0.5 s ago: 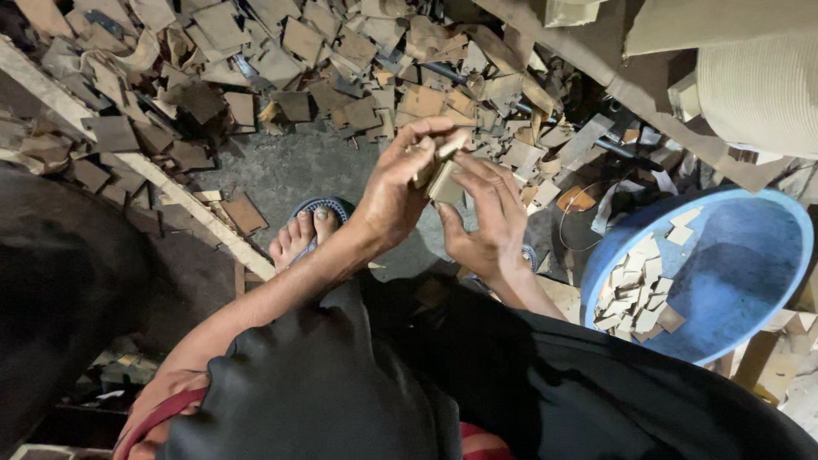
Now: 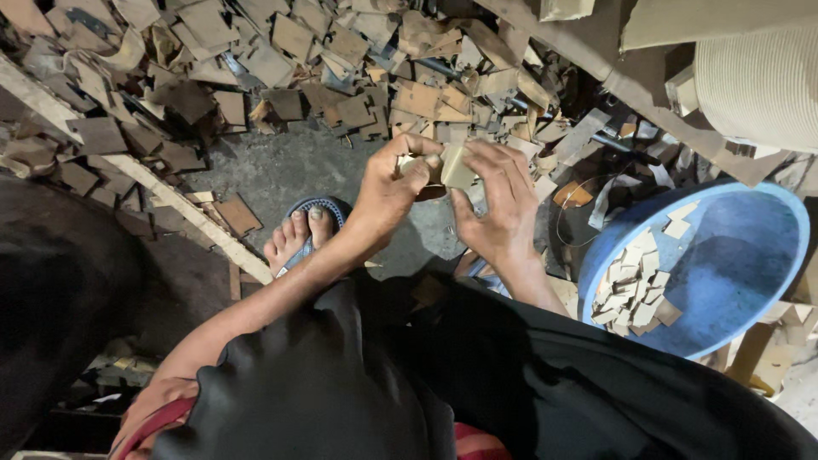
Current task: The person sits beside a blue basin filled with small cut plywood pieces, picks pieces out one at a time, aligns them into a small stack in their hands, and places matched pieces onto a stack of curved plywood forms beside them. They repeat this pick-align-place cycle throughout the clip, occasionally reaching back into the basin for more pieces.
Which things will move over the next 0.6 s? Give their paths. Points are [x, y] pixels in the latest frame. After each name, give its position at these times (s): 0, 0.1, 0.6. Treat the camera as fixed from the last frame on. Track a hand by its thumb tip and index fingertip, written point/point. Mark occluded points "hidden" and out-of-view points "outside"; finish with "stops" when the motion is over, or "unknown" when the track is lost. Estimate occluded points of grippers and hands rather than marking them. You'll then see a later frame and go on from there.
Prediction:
left hand: [434, 160]/[441, 150] [438, 165]/[443, 158] [424, 161]/[460, 134]

